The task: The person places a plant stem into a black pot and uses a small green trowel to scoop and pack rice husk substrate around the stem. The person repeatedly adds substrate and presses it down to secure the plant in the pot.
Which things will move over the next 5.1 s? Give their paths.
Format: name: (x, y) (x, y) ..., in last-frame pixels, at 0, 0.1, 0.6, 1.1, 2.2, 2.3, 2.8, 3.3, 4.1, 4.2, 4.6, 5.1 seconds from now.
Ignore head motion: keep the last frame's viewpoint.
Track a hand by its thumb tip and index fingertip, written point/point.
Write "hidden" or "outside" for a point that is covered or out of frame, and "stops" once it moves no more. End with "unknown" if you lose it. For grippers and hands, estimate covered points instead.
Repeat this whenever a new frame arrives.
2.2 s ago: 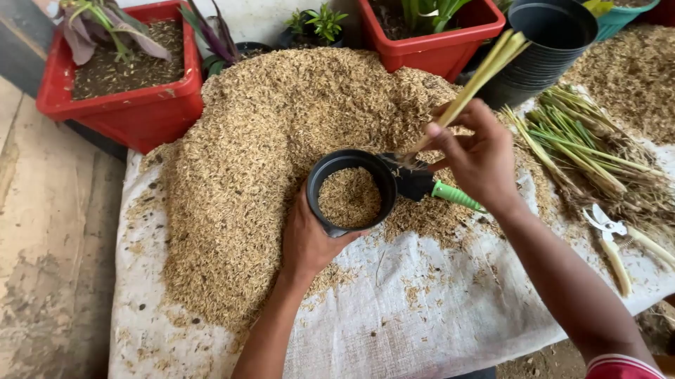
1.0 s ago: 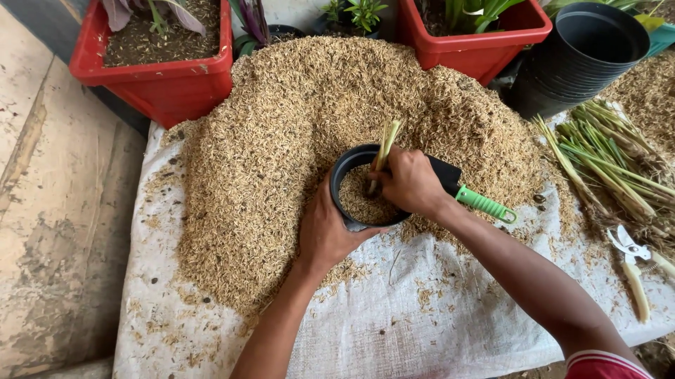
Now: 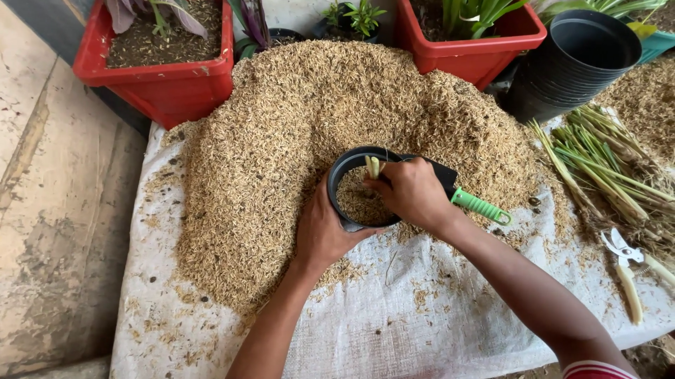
pale green plant stem: (374, 171) (370, 167) (376, 161) (376, 159) (372, 179) (374, 174) (376, 166) (376, 156) (370, 161) (368, 162) (359, 163) (359, 168)
left hand: (382, 232)/(333, 171) (384, 232)/(332, 170) (382, 233)/(331, 170) (383, 232)/(333, 170) (379, 232)/(332, 172) (379, 233)/(331, 171) (382, 240)/(330, 170) (382, 231)/(332, 169) (371, 209)/(328, 158) (369, 191)/(344, 154) (368, 177)/(362, 174) (366, 178)/(360, 176)
right hand: (367, 188)/(384, 190) (366, 183)/(381, 187) (369, 183)/(383, 182) (358, 186)/(376, 182) (370, 199)/(376, 195) (368, 196)/(373, 192) (370, 191)/(377, 191) (372, 184)/(381, 187) (373, 183)/(377, 187) (373, 182)/(376, 187) (378, 186)/(372, 177) (468, 213)/(481, 206)

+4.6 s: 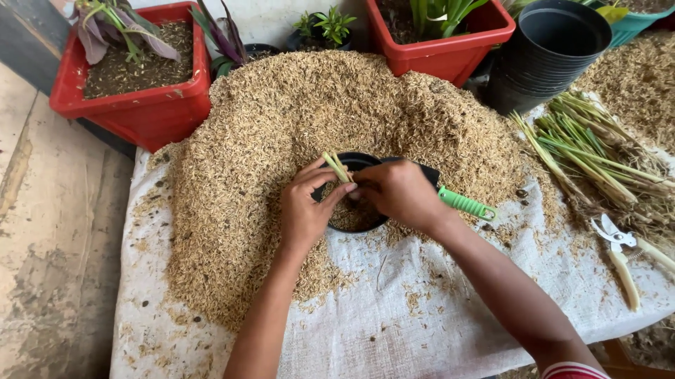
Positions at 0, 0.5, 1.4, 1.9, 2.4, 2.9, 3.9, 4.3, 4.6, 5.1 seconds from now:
green-handled black trowel: (441, 193) (440, 193) (479, 199) (439, 176) (454, 168) (472, 174) (452, 171) (426, 189) (410, 187) (392, 185)
right hand: (361, 193)/(354, 184) (454, 212)/(466, 205) (486, 208)/(481, 195) (439, 186)/(449, 173) (464, 169)/(475, 168) (491, 170)/(493, 173) (471, 163)/(473, 165) (433, 195)/(451, 179) (414, 179)/(427, 173) (392, 187)/(400, 180)

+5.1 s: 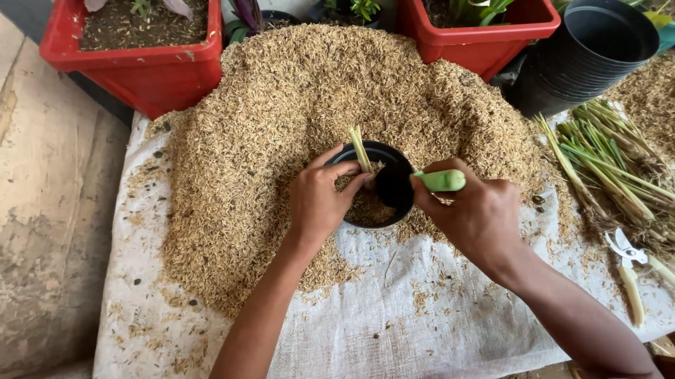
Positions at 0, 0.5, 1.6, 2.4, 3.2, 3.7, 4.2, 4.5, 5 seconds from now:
green-handled black trowel: (417, 181) (499, 172) (456, 169) (454, 192) (437, 195) (432, 187) (427, 182) (422, 206) (502, 179)
right hand: (418, 183)/(427, 176) (507, 169)/(530, 168) (465, 167)/(473, 169) (462, 193)/(484, 188) (442, 195)/(457, 189) (441, 185)/(456, 178) (424, 188)/(437, 180) (421, 212)/(435, 203) (511, 174)/(531, 175)

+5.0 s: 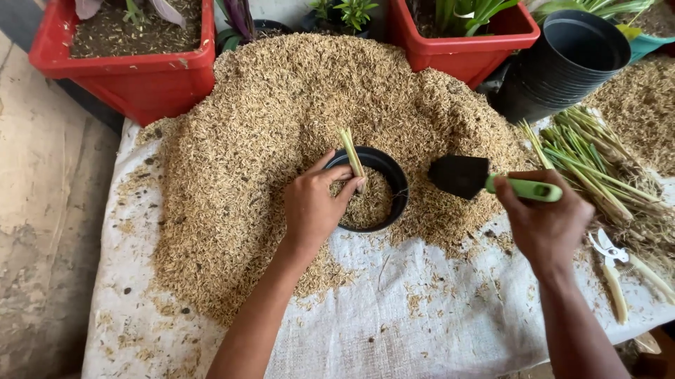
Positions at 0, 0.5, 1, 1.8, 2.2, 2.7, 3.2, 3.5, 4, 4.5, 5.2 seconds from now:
green-handled black trowel: (489, 182) (439, 168) (466, 170) (472, 169) (466, 189) (462, 190) (450, 137) (439, 117) (406, 165) (412, 172) (398, 187)
right hand: (498, 178)/(517, 178) (447, 163)/(455, 164) (485, 168)/(487, 167) (488, 178)/(496, 168) (478, 204)/(486, 186) (476, 197)/(470, 187) (461, 156)/(443, 150) (422, 143)/(414, 130) (390, 182)/(396, 172) (387, 192)/(397, 180) (376, 203)/(386, 189)

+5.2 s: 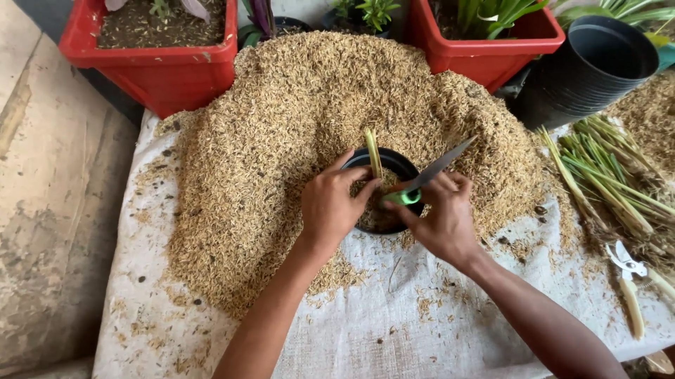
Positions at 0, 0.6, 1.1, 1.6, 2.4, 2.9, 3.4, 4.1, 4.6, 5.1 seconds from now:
green-handled black trowel: (413, 189) (427, 162) (420, 185) (424, 185) (407, 170) (406, 187) (404, 200) (429, 191) (419, 176) (404, 151)
left hand: (378, 180)/(369, 175) (377, 180)/(369, 173) (379, 177)/(370, 173) (383, 178)/(369, 177) (382, 180)/(369, 176) (382, 180)/(371, 178) (380, 180)/(367, 177) (382, 184)/(357, 150) (405, 242)/(335, 159) (408, 244)/(342, 169)
right hand: (391, 205)/(401, 191) (403, 181)/(424, 175) (394, 202)/(414, 196) (395, 204)/(414, 197) (393, 191)/(404, 180) (391, 211)/(402, 196) (384, 214)/(387, 202) (402, 215)/(421, 208) (402, 192)/(417, 187) (385, 173)/(401, 163)

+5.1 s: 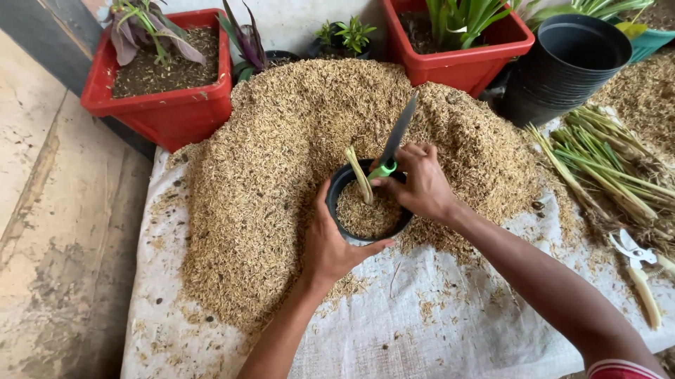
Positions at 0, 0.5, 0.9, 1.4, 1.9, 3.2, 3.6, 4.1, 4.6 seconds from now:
pale green plant stem: (360, 175) (360, 175) (360, 175) (360, 175) (360, 175) (360, 175) (360, 175) (367, 195) (365, 189)
green-handled black trowel: (388, 160) (394, 164) (403, 185) (408, 201) (488, 161) (433, 182) (446, 183) (471, 191) (428, 178)
left hand: (396, 246)/(331, 182) (394, 243)/(328, 180) (391, 244)/(326, 180) (391, 241)/(324, 178) (398, 246)/(323, 183) (400, 245)/(331, 190) (387, 229)/(376, 199) (371, 208)/(363, 201) (372, 205)/(357, 202)
right hand: (372, 182)/(387, 171) (380, 185)/(392, 175) (384, 203)/(400, 192) (383, 223)/(399, 213) (462, 172)/(465, 157) (414, 200)/(420, 203) (444, 202)/(452, 190) (476, 200)/(478, 195) (428, 187)/(435, 188)

